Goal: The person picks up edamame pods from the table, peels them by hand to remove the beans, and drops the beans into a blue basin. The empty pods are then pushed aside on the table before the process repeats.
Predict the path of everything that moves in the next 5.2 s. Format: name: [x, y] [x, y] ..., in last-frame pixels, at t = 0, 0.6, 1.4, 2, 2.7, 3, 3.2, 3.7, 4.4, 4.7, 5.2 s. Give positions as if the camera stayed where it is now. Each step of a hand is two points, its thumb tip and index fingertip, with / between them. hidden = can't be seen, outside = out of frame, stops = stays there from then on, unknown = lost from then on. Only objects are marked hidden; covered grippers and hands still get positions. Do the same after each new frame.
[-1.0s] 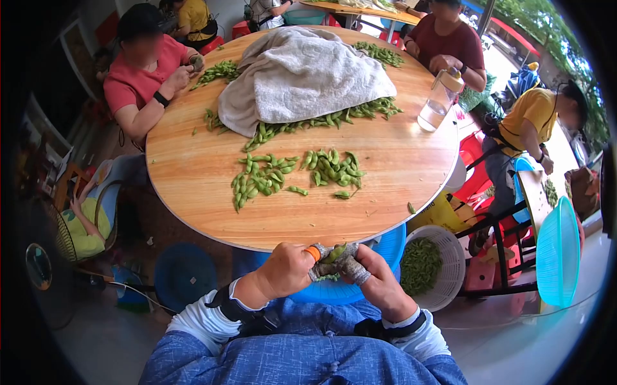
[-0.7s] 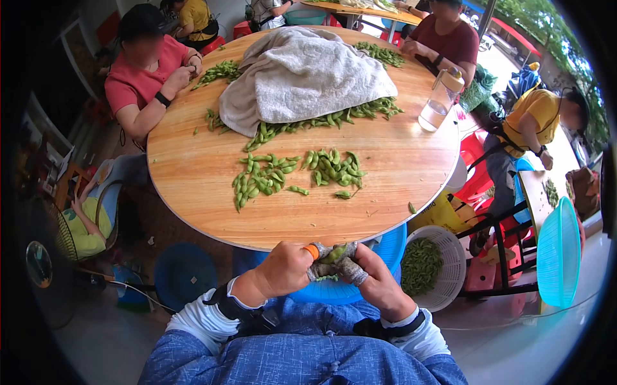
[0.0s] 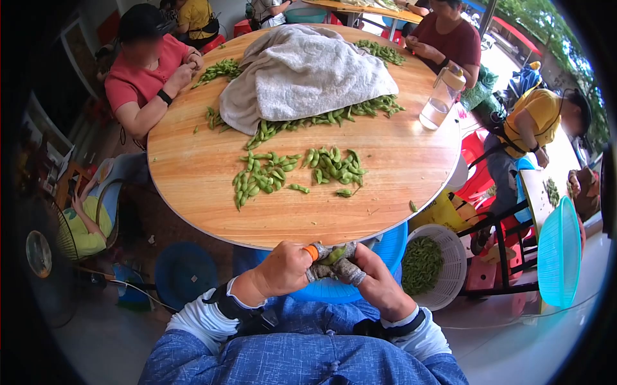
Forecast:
green edamame pod: [334, 256] [331, 251] [337, 254] [330, 257] [346, 250] [349, 251] [362, 256] [426, 270] hidden hidden hidden
green edamame pod: [343, 193] [343, 193] [343, 193] [343, 193] [343, 193] [343, 193] [343, 193] [343, 193] [345, 189] [341, 209] [342, 242]
slim green edamame pod: [299, 189] [299, 189] [299, 189] [299, 189] [299, 189] [299, 189] [299, 189] [303, 189] [326, 212] stops
left hand: [323, 272]/[328, 252] [326, 268]/[333, 259] [330, 254]/[331, 242] [327, 258]/[331, 249] [338, 258]/[338, 262] [337, 257]/[336, 266] [339, 279]/[346, 272] [294, 190]/[292, 183] [339, 192]/[342, 185] [338, 201]/[335, 198] [332, 242]/[332, 244]
right hand: [340, 265]/[330, 251] [340, 262]/[333, 248] [347, 259]/[339, 248] [337, 270]/[335, 257] [360, 252]/[349, 248] [356, 258]/[345, 251] [371, 257]/[360, 251] [431, 263]/[429, 260] [376, 251]/[373, 244] [348, 243]/[349, 224] [358, 240]/[350, 235]

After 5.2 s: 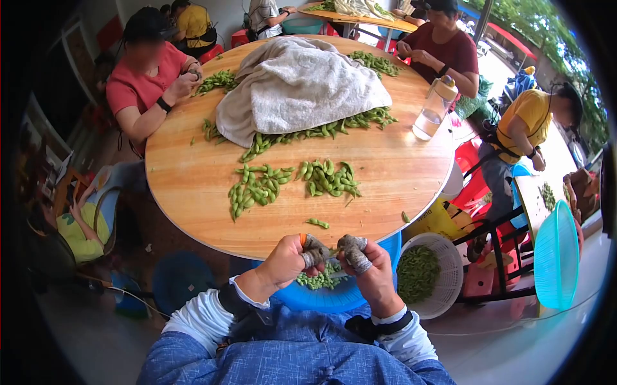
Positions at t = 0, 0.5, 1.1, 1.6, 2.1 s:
green edamame pod: [334, 253] [329, 255] [359, 245] [436, 164] [436, 164]
left hand: [324, 253]/[324, 255] [324, 255]/[324, 259] [331, 252]/[332, 255] [304, 189]/[311, 182] [299, 185]/[298, 178]
right hand: [349, 251]/[341, 246] [337, 259]/[331, 254] [366, 246]/[362, 239] [336, 251]/[330, 237] [428, 199]/[428, 192]

